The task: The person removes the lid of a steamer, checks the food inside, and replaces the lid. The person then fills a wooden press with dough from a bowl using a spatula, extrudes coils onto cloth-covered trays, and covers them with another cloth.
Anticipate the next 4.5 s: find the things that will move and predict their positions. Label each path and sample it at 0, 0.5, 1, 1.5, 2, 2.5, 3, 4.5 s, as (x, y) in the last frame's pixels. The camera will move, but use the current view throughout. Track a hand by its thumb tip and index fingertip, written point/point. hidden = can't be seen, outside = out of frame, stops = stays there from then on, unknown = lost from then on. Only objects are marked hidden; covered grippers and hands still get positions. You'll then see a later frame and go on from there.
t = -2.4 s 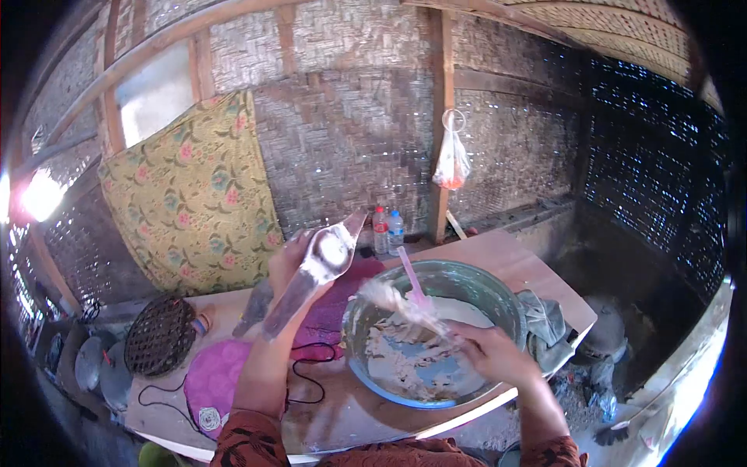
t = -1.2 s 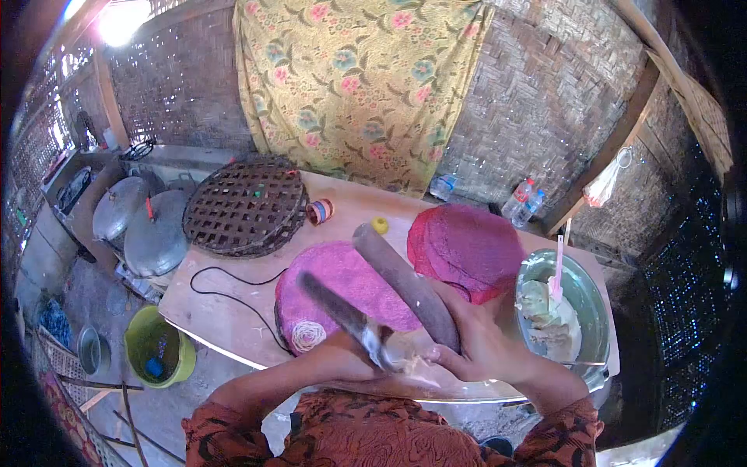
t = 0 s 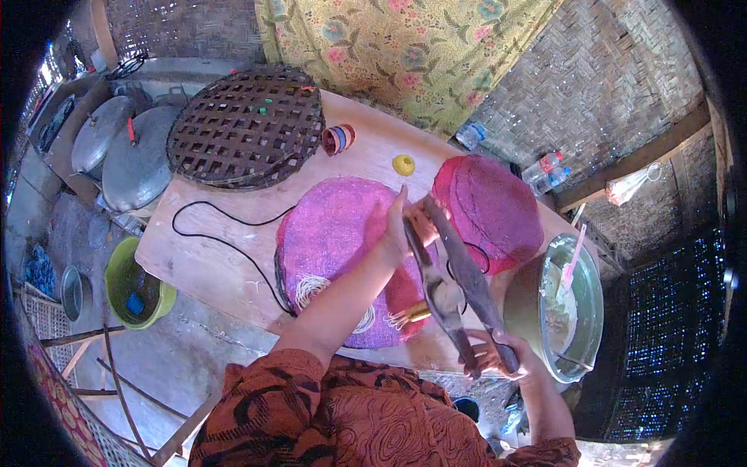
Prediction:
wooden press base with brass tube: (439, 297) (450, 294) (447, 298) (417, 282) (441, 246) (449, 244) (432, 242) (212, 356)
wooden press plunger: (468, 278) (479, 275) (470, 281) (452, 264) (463, 231) (471, 230) (447, 228) (215, 345)
left hand: (403, 183)/(429, 193) (396, 164)/(428, 178) (391, 175)/(422, 191) (373, 151)/(407, 167) (388, 137)/(413, 151) (387, 130)/(414, 142) (376, 142)/(399, 156) (31, 284)/(66, 338)
right hand: (496, 333)/(463, 336) (509, 339)/(480, 332) (497, 342)/(474, 343) (484, 317)/(447, 322) (490, 271)/(477, 294) (499, 270)/(487, 294) (473, 271)/(467, 290) (414, 275)/(412, 265)

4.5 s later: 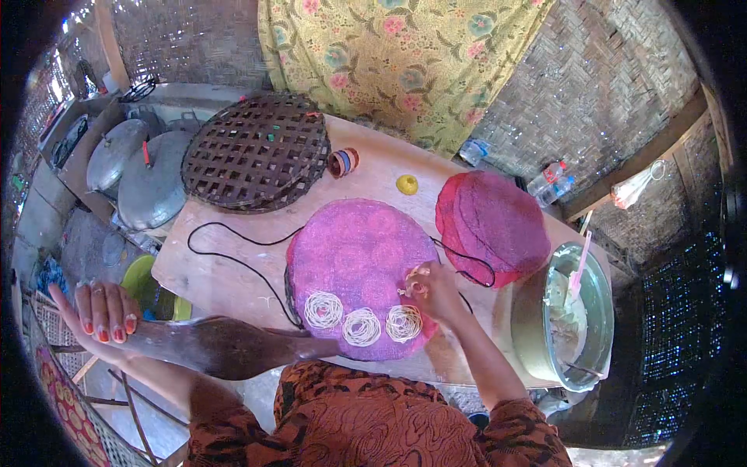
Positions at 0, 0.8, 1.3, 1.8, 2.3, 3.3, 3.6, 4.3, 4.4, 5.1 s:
wooden press base with brass tube: (222, 357) (298, 347) (444, 259) (470, 239) (407, 271) (396, 270) (400, 261) (343, 257) (350, 259) (353, 251)
wooden press plunger: (224, 344) (302, 333) (471, 239) (496, 233) (430, 257) (409, 253) (406, 249) (350, 244) (355, 246) (356, 240)
left hand: (54, 282)/(86, 331) (121, 182)/(149, 238) (387, 98)/(425, 119) (399, 101)/(439, 118) (353, 162)/(382, 177) (320, 164)/(345, 184) (334, 161)/(349, 184) (256, 166)/(272, 187) (261, 171)/(276, 192) (265, 173)/(279, 195)
right hand: (416, 289)/(414, 279) (425, 287)/(414, 278) (514, 273)/(447, 307) (532, 263)/(459, 300) (462, 270)/(432, 302) (443, 275)/(439, 311) (432, 280)/(431, 296) (384, 255)/(390, 289) (389, 257)/(397, 293) (387, 258)/(399, 281)

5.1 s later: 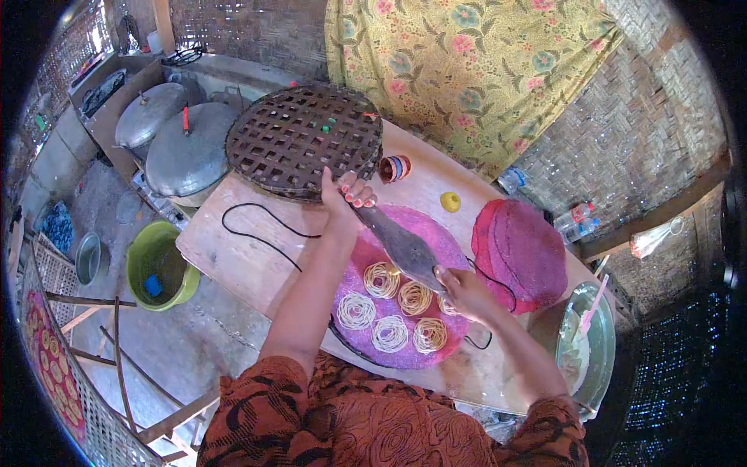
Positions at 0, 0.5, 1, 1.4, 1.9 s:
wooden press base with brass tube: (405, 259) (397, 260) (411, 358) (474, 302) (545, 303)
wooden press plunger: (410, 250) (410, 243) (422, 360) (513, 409) (618, 339)
left hand: (326, 166)/(339, 191) (297, 144)/(338, 163) (444, 366)/(464, 349) (462, 358)/(478, 343) (525, 307)/(538, 288)
right hand: (437, 272)/(439, 295) (455, 285)/(439, 294) (460, 322)/(450, 311) (492, 411)/(501, 387) (659, 362)/(654, 354)

